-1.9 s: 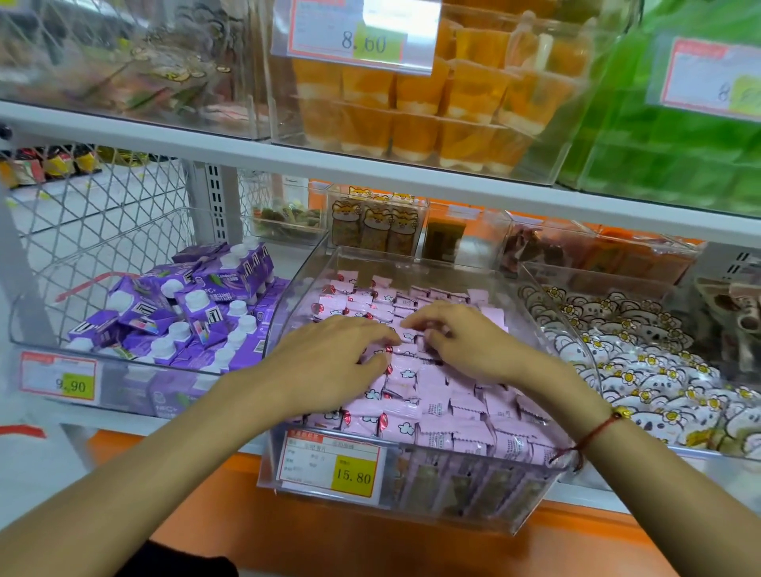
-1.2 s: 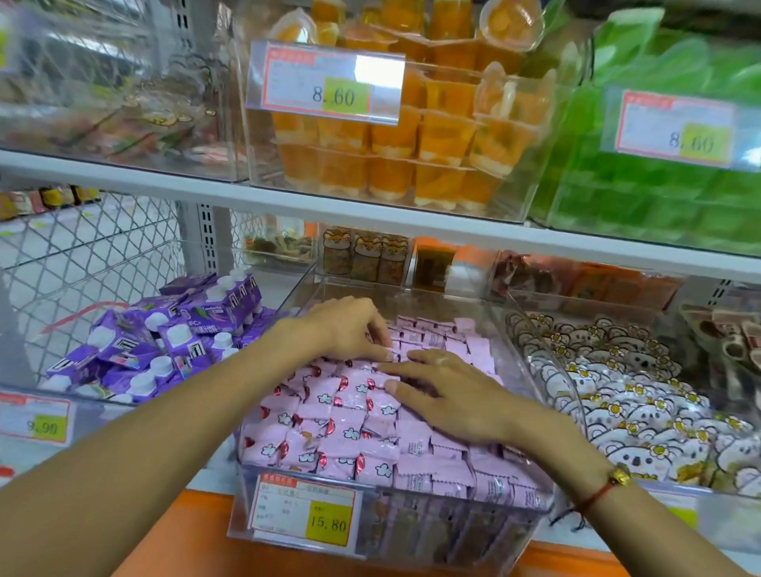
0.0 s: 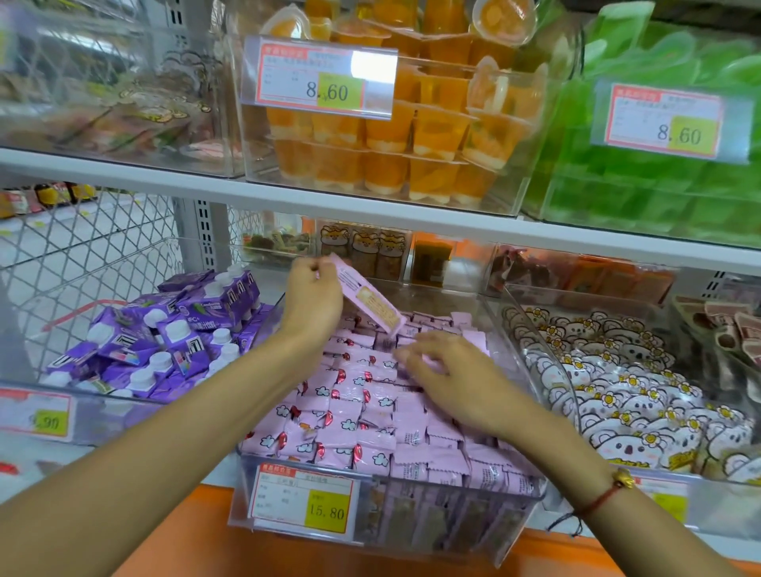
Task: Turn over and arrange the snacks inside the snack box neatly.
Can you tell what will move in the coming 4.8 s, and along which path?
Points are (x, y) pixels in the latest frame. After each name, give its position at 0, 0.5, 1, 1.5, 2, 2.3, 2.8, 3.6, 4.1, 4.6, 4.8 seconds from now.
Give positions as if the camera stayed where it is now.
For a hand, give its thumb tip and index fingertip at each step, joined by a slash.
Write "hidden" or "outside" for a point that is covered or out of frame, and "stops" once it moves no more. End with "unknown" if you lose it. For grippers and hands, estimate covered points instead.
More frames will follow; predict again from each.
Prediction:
pink wrapped snack bar: (367, 295) (400, 299) (415, 303) (409, 316) (388, 339) (389, 350) hidden hidden hidden hidden hidden
pink wrapped snack bar: hidden hidden hidden hidden hidden hidden (387, 335) (405, 292) (400, 286) (395, 284) (360, 268)
left hand: (325, 256)/(337, 264) (356, 268)/(372, 279) (393, 290)/(391, 303) (372, 360)/(384, 347) (368, 352)/(382, 349) (370, 347)/(383, 337) (377, 354)/(385, 328) (374, 356)/(380, 329) (384, 289)/(388, 287) (373, 277)/(376, 271) (353, 259)/(340, 264)
right hand: (397, 348)/(387, 351) (414, 308)/(407, 298) (415, 305)/(431, 281) (406, 314)/(421, 285) (383, 340)/(390, 323) (406, 348)/(380, 342) (383, 335)/(388, 340) (434, 256)/(428, 255) (437, 265)/(424, 277) (409, 273)/(411, 274) (411, 304)/(417, 291)

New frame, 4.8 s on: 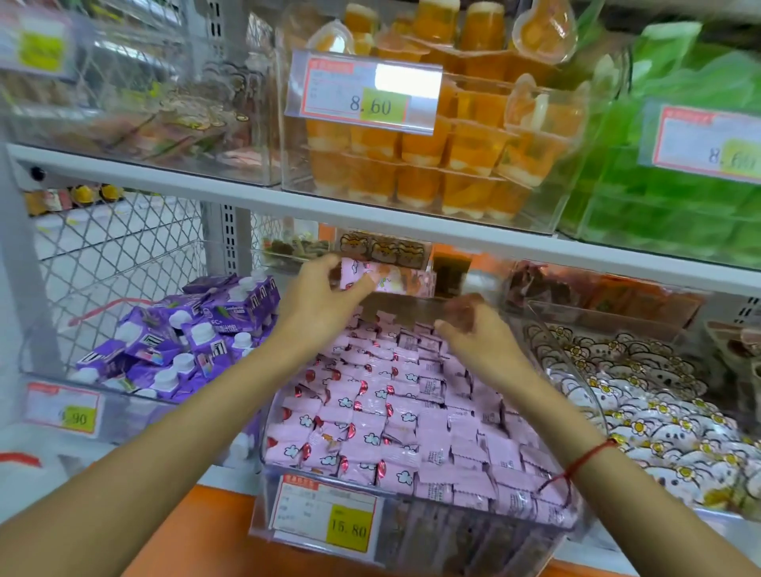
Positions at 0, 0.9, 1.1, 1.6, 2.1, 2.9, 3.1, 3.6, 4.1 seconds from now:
pink wrapped snack bar: (386, 278) (398, 334) hidden hidden hidden hidden hidden hidden hidden
pink wrapped snack bar: hidden hidden hidden hidden hidden (408, 335) (408, 312) (403, 288) (434, 291)
left hand: (381, 269)/(366, 274) (411, 333)/(409, 330) (399, 332)/(412, 336) (409, 335)/(411, 331) (412, 337)/(414, 330) (408, 310)/(405, 317) (401, 276)/(404, 280) (364, 279)/(373, 271) (414, 281)/(395, 284)
right hand: (435, 316)/(440, 304) (428, 348)/(414, 337) (439, 338)/(425, 314) (405, 352)/(399, 339) (403, 352)/(398, 344) (403, 356)/(400, 345) (403, 356)/(400, 344) (410, 315)/(446, 270) (478, 268)/(445, 288)

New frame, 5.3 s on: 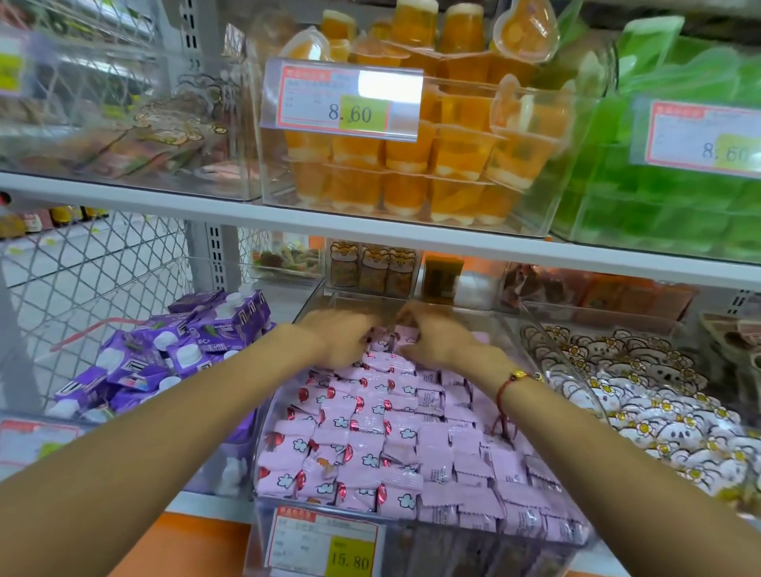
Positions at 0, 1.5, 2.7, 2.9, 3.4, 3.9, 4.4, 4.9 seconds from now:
pink wrapped snack bar: hidden (395, 322) (424, 304) (463, 288) (412, 314) (403, 337) hidden hidden
left hand: (361, 336)/(387, 324) (393, 296)/(394, 296) (385, 286)/(394, 293) (393, 327)/(403, 317) (397, 345)/(404, 340) (388, 331)/(396, 317) (398, 326)/(400, 310) (417, 483)/(427, 454)
right hand: (404, 339)/(399, 331) (395, 361)/(392, 344) (424, 301)/(437, 291) (464, 282)/(467, 290) (416, 316)/(414, 288) (431, 333)/(407, 313) (432, 392)/(415, 361) (433, 518)/(430, 482)

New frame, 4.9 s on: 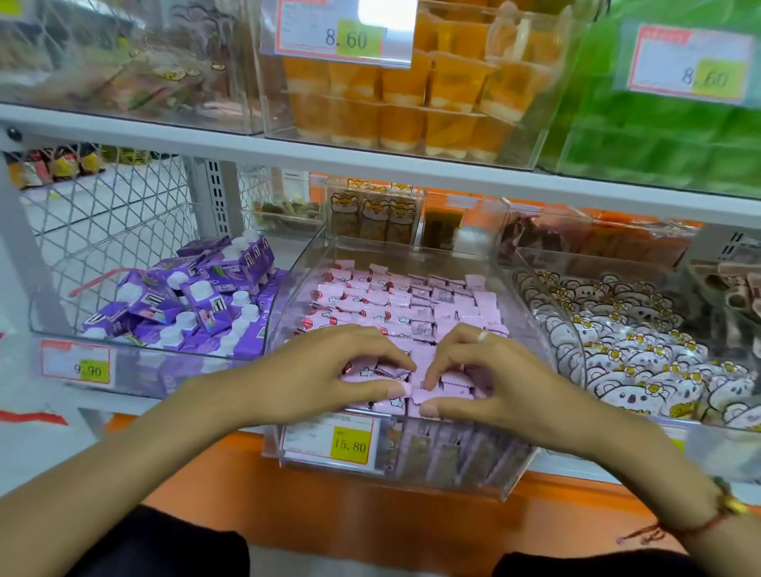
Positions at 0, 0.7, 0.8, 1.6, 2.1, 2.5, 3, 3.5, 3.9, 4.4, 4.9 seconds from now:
pink wrapped snack bar: (423, 404) (434, 381) (448, 353) (409, 317) (453, 337) (436, 383) (423, 414) stops
pink wrapped snack bar: hidden hidden hidden hidden hidden hidden (423, 379) (424, 374) (422, 376) (475, 295) (427, 289)
left hand: (408, 385)/(418, 367) (406, 389)/(399, 378) (406, 384)/(400, 380) (407, 284)/(411, 324) (400, 394)/(404, 377) (394, 390)/(384, 383) (406, 387)/(403, 355) (417, 383)/(406, 361) (418, 395)/(399, 369) (422, 382)/(398, 355) (408, 310)/(415, 285)
right hand: (421, 410)/(419, 388) (442, 330)/(445, 333) (480, 292)/(475, 303) (416, 334)/(413, 267) (461, 329)/(484, 260) (428, 393)/(437, 351) (440, 352)/(424, 348) (412, 385)/(417, 367) (415, 353)/(423, 361) (542, 254)/(531, 267) (513, 268)/(493, 287)

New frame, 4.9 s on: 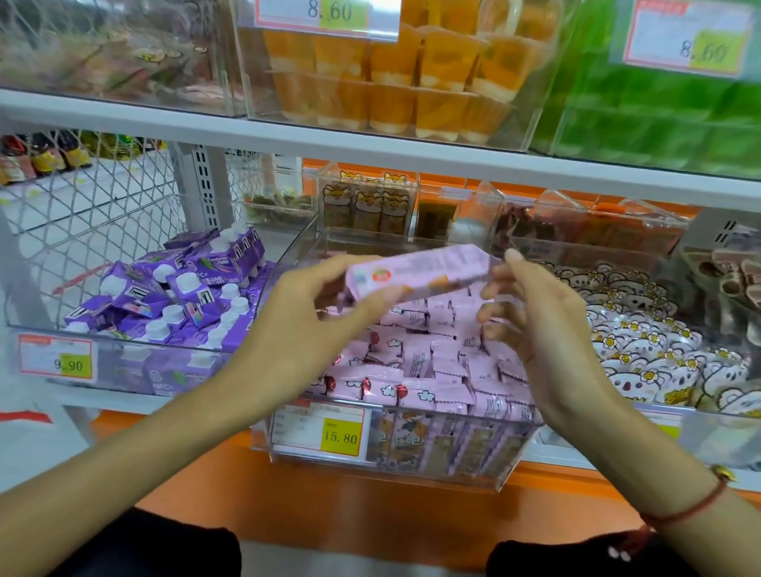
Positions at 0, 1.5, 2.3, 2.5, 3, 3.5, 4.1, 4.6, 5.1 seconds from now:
pink wrapped snack bar: (417, 274) (418, 374) stops
pink wrapped snack bar: hidden hidden (416, 351) (415, 345) (452, 280) (402, 279) (469, 269) (431, 299) (412, 355)
left hand: (398, 296)/(405, 271) (399, 372)/(397, 354) (396, 357)/(419, 347) (399, 356)/(417, 350) (412, 345)/(397, 269) (379, 275)/(390, 273) (393, 344)/(411, 329) (393, 348)/(406, 338) (394, 348)/(405, 338)
right hand: (506, 253)/(486, 273) (425, 361)/(402, 348) (410, 340)/(414, 343) (412, 325)/(416, 329) (514, 249)/(506, 257) (462, 258)/(473, 230) (472, 260)/(492, 233) (427, 298)/(439, 259) (441, 340)/(407, 341)

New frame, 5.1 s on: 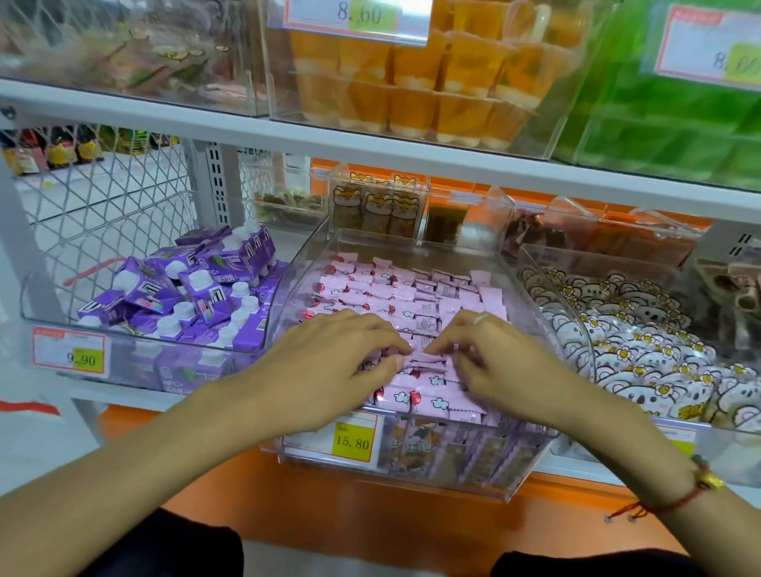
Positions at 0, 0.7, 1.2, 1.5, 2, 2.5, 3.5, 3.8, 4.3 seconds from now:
pink wrapped snack bar: hidden (433, 334) (468, 269) (449, 279) (419, 295) (453, 284) (429, 333) stops
left hand: (409, 354)/(418, 343) (415, 342)/(434, 321) (413, 348)/(426, 332) (429, 341)/(442, 244) (427, 279)/(413, 274) (400, 341)/(410, 317) (403, 311)/(411, 307) (408, 317)/(419, 305) (398, 316)/(414, 302)
right hand: (454, 346)/(419, 346) (422, 329)/(424, 331) (515, 227)/(503, 238) (495, 261)/(470, 269) (412, 325)/(405, 263) (437, 288)/(471, 248) (446, 305)/(428, 304) (418, 321)/(422, 308) (414, 306)/(420, 299)

